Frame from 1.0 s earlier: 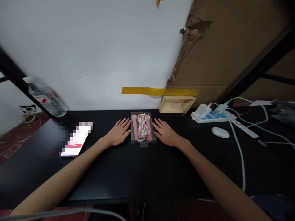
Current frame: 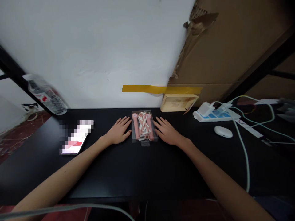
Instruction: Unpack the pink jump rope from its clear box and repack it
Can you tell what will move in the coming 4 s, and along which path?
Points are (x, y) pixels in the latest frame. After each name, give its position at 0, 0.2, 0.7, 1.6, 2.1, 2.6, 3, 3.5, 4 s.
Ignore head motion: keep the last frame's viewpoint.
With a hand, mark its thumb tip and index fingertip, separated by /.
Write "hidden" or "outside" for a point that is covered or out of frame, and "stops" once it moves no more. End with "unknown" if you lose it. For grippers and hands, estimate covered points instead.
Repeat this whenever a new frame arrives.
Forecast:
clear plastic box: (143, 126) (143, 126) (143, 126) (143, 126) (143, 126) (143, 130) (135, 127) (134, 126) (137, 126)
pink beaded jump rope: (143, 126) (143, 126) (143, 126) (143, 126) (143, 126) (143, 129) (136, 127) (135, 127) (138, 126)
left hand: (131, 131)/(132, 121) (131, 131)/(132, 121) (131, 131)/(132, 121) (130, 129)/(132, 121) (134, 131)/(132, 120) (129, 129)/(134, 122) (121, 115)/(125, 114) (131, 132)/(133, 119) (138, 137)/(138, 119)
right hand: (154, 129)/(152, 120) (155, 130)/(152, 121) (155, 130)/(151, 121) (154, 125)/(151, 118) (154, 126)/(151, 119) (157, 126)/(158, 112) (155, 131)/(150, 124) (153, 129)/(149, 121) (151, 137)/(150, 121)

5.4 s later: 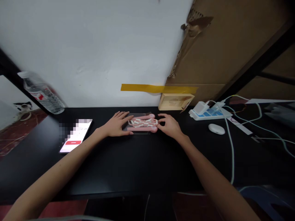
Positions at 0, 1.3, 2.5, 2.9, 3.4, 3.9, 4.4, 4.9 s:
clear plastic box: (138, 123) (135, 122) (135, 109) stops
pink beaded jump rope: (142, 123) (153, 123) (140, 129) stops
left hand: (132, 134)/(134, 116) (131, 131)/(131, 115) (131, 121)/(133, 116) (138, 135)/(139, 122) (138, 135)/(139, 122) (137, 134)/(138, 123) (138, 135)/(138, 122) (138, 137)/(138, 122)
right hand: (157, 124)/(156, 125) (157, 130)/(151, 119) (144, 137)/(139, 123) (146, 137)/(145, 119) (143, 137)/(143, 118) (142, 138)/(142, 118) (143, 137)/(143, 118) (145, 138)/(143, 120)

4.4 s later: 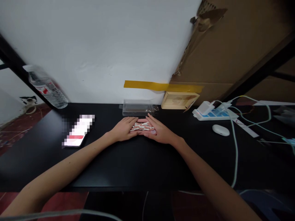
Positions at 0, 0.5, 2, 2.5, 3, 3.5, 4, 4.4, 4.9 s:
pink beaded jump rope: (142, 127) (143, 127) (140, 121) (137, 121) (139, 123) stops
left hand: (139, 132)/(140, 120) (140, 134)/(140, 120) (138, 124)/(151, 124) (138, 120)/(147, 124) (138, 129)/(153, 127) (138, 130)/(153, 129) stops
right hand: (144, 135)/(145, 116) (147, 136)/(145, 117) (141, 101)/(130, 103) (142, 102)/(128, 105) (143, 103)/(129, 107) (144, 102)/(127, 108) stops

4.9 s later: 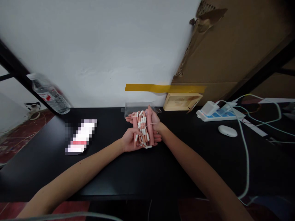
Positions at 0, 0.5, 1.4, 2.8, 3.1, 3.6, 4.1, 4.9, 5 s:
clear plastic box: (140, 108) (140, 108) (140, 108) (140, 108) (140, 108) (138, 111) (134, 114) (133, 117) (133, 118)
pink beaded jump rope: (143, 128) (144, 128) (141, 114) (145, 129) (145, 129) (151, 130) (153, 129) (158, 130) (159, 130)
left hand: (141, 134)/(158, 133) (141, 135)/(157, 132) (135, 127)/(138, 120) (142, 127)/(143, 123) (142, 127)/(144, 123) (134, 119)/(132, 112) (135, 121)/(134, 113) (129, 119)/(128, 110) (128, 120)/(128, 110)
right hand: (147, 104)/(130, 112) (147, 105)/(130, 111) (165, 89)/(155, 92) (145, 134)/(144, 119) (145, 138)/(143, 121) (155, 136)/(148, 123) (156, 138)/(151, 122) (163, 138)/(159, 121) (165, 138)/(160, 121)

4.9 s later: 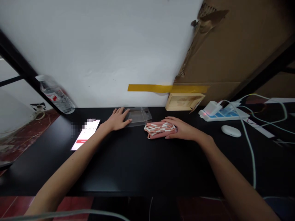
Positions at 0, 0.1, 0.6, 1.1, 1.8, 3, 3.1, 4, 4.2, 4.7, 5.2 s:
clear plastic box: (136, 117) (135, 117) (136, 123) (142, 126) stops
pink beaded jump rope: (160, 130) (161, 129) (161, 128) (160, 125) (157, 125) (152, 123) (151, 123) (146, 124) stops
left hand: (131, 119)/(130, 110) (131, 120)/(131, 110) (131, 125)/(134, 114) (138, 128)/(140, 117) (142, 129)/(143, 118) (141, 127)/(141, 117) (141, 127)/(141, 117) (142, 128)/(142, 117) (143, 129)/(143, 118) (144, 130)/(143, 117) (145, 134)/(145, 118)
right hand: (166, 138)/(161, 121) (167, 137)/(162, 121) (166, 135)/(163, 119) (165, 132)/(163, 117) (161, 132)/(159, 117) (165, 131)/(161, 115) (162, 131)/(159, 115) (154, 130)/(153, 116) (151, 131)/(151, 117) (158, 129)/(155, 119) (163, 123)/(159, 116)

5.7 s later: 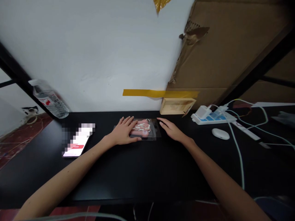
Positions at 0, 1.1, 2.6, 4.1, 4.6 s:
left hand: (140, 140)/(139, 122) (141, 139)/(140, 122) (132, 127)/(133, 118) (131, 132)/(132, 123) (132, 132)/(131, 123)
right hand: (159, 123)/(154, 118) (152, 132)/(148, 123) (151, 129)/(149, 119) (151, 131)/(147, 121) (152, 130)/(148, 121)

